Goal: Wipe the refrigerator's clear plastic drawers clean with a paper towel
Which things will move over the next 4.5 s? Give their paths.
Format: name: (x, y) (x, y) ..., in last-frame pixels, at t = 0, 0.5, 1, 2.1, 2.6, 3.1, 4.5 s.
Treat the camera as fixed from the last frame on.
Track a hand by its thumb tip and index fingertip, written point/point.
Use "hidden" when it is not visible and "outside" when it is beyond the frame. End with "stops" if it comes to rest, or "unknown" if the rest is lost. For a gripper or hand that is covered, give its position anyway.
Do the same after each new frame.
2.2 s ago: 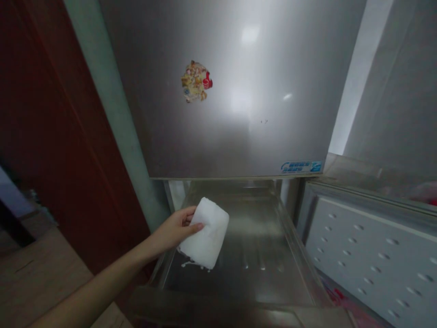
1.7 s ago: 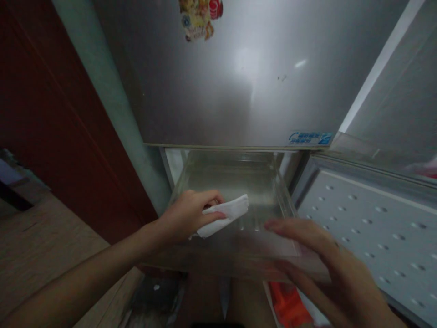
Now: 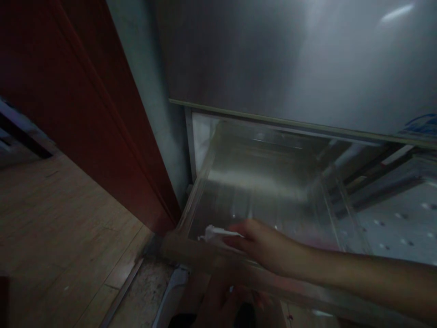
white paper towel: (220, 237) (209, 239) (269, 256) (199, 232) (323, 263) (264, 249) (291, 254)
clear plastic drawer: (259, 208) (263, 207) (262, 211) (262, 206) (256, 202) stops
left hand: (243, 282)/(258, 300) (246, 284)/(258, 296) (246, 286)/(250, 300) (242, 276)/(243, 268) (244, 282)/(246, 280) stops
right hand: (223, 242)/(223, 259) (215, 247)/(221, 266) (291, 267)/(282, 278) (206, 239)/(214, 257) (334, 268)/(316, 268) (274, 254)/(269, 264) (299, 257)/(300, 275)

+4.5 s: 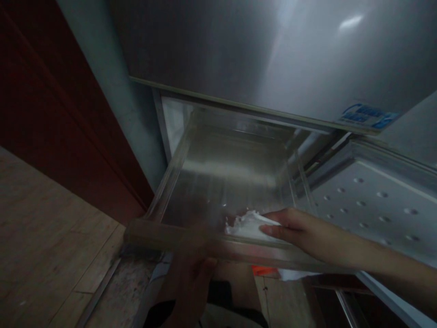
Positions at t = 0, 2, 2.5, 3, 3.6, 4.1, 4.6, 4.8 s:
white paper towel: (253, 226) (187, 222) (303, 242) (223, 225) (191, 215) (239, 224) (226, 223) (218, 222)
left hand: (212, 255)/(216, 257) (210, 253)/(211, 255) (212, 253)/(210, 268) (211, 252)/(212, 256) (209, 251)/(212, 251) unknown
right hand: (257, 226)/(260, 244) (196, 229)/(204, 251) (307, 251)/(293, 256) (222, 229)/(226, 250) (195, 237)/(186, 238) (248, 233)/(234, 240) unknown

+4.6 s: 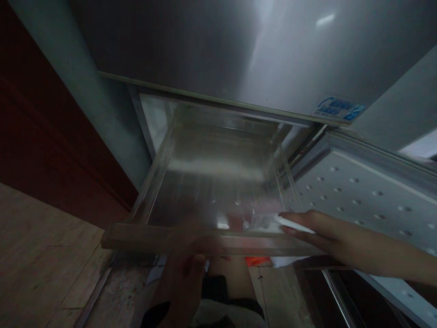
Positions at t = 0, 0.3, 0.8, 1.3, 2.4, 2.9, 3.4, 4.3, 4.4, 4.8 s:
white paper towel: (213, 220) (206, 220) (209, 228) (282, 223) (287, 230) (207, 221) (189, 218) (221, 217) (188, 218) (200, 217)
clear plastic drawer: (216, 182) (220, 182) (223, 185) (218, 183) (219, 185) (223, 184) (225, 185) (223, 185) stops
left hand: (205, 250)/(207, 263) (203, 247)/(208, 248) (220, 258)/(225, 266) (210, 248)/(215, 260) (210, 249)/(219, 255) (210, 250)/(212, 257) (206, 252)/(206, 254) (207, 251)/(208, 255) stops

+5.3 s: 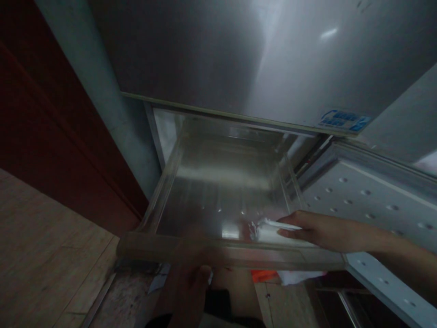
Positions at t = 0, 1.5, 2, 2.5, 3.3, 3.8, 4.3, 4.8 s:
white paper towel: (274, 231) (338, 197) (366, 228) (361, 193) (374, 208) (396, 206) (386, 211) (334, 200)
clear plastic drawer: (224, 193) (230, 177) (230, 175) (238, 168) (236, 163) (233, 163) stops
left hand: (210, 260)/(210, 268) (197, 205)/(214, 216) (212, 203)/(220, 214) (227, 193)/(231, 199) (220, 179)/(225, 183) (217, 179)/(222, 185) (217, 183)/(220, 187) (221, 187)/(227, 189)
right hand: (277, 231)/(269, 232) (346, 214)/(319, 197) (354, 230)/(348, 204) (346, 202)/(355, 180) (360, 214)/(360, 190) (392, 210)/(375, 200) (366, 217)/(359, 199) (339, 214)/(330, 185)

